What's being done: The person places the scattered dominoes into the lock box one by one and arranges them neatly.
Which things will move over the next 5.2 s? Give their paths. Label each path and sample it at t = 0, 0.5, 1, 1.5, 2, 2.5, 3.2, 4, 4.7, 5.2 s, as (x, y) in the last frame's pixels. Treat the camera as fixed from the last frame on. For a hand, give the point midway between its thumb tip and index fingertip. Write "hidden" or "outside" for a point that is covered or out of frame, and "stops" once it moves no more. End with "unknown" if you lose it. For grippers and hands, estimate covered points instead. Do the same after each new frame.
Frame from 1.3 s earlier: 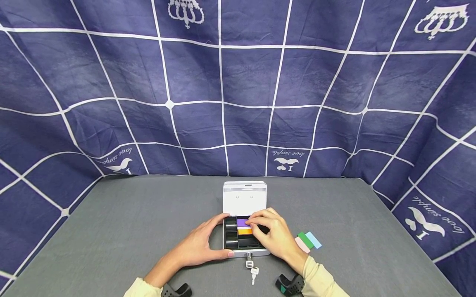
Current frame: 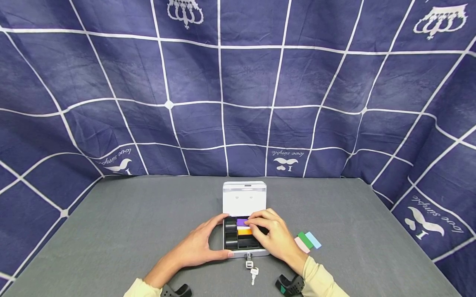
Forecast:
right hand: (245, 228) (245, 227) (245, 227) (246, 227) (249, 228) (260, 232) (281, 236) (312, 230) (311, 238) (305, 239)

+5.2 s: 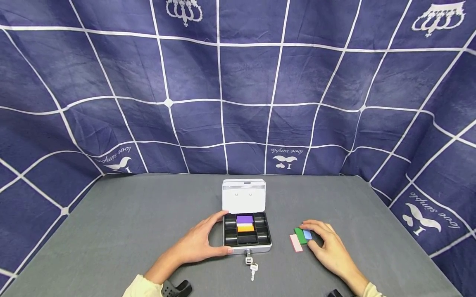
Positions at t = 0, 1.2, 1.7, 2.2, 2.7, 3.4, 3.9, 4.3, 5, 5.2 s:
light blue domino: (307, 234) (306, 233) (303, 233) (304, 231) (303, 231) (300, 230) (295, 227) (291, 224) (279, 219) (278, 219)
green domino: (300, 236) (291, 230) stops
right hand: (304, 236) (301, 238) (300, 237) (301, 235) (300, 235) (298, 234) (292, 231) (287, 228) (275, 223) (274, 223)

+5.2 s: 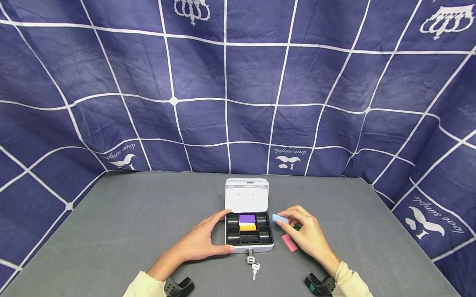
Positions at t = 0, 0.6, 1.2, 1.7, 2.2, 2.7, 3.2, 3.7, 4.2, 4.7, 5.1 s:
light blue domino: (280, 219) (279, 219) (278, 219) (277, 219) (278, 220) (277, 220) (269, 218) (262, 217) (249, 223) stops
right hand: (276, 223) (275, 223) (274, 223) (274, 223) (274, 223) (273, 224) (264, 222) (257, 221) (243, 227) stops

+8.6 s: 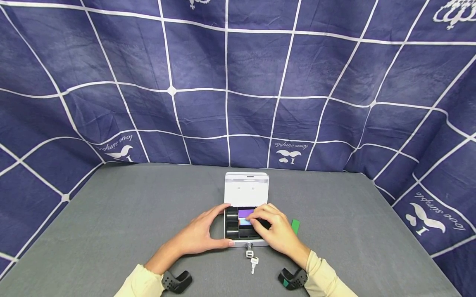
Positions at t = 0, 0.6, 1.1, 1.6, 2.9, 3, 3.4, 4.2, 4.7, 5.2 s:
right hand: (246, 223) (246, 223) (246, 224) (246, 224) (246, 223) (246, 223) (246, 223) (251, 219) (268, 216) (281, 231)

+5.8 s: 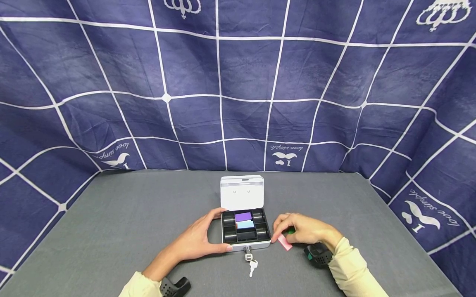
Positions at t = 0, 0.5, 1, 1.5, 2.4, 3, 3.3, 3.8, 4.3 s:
pink domino: (285, 242) (283, 243) (276, 242) (278, 244) (262, 232) (256, 231) stops
right hand: (278, 246) (277, 249) (276, 245) (278, 249) (260, 237) (255, 235) stops

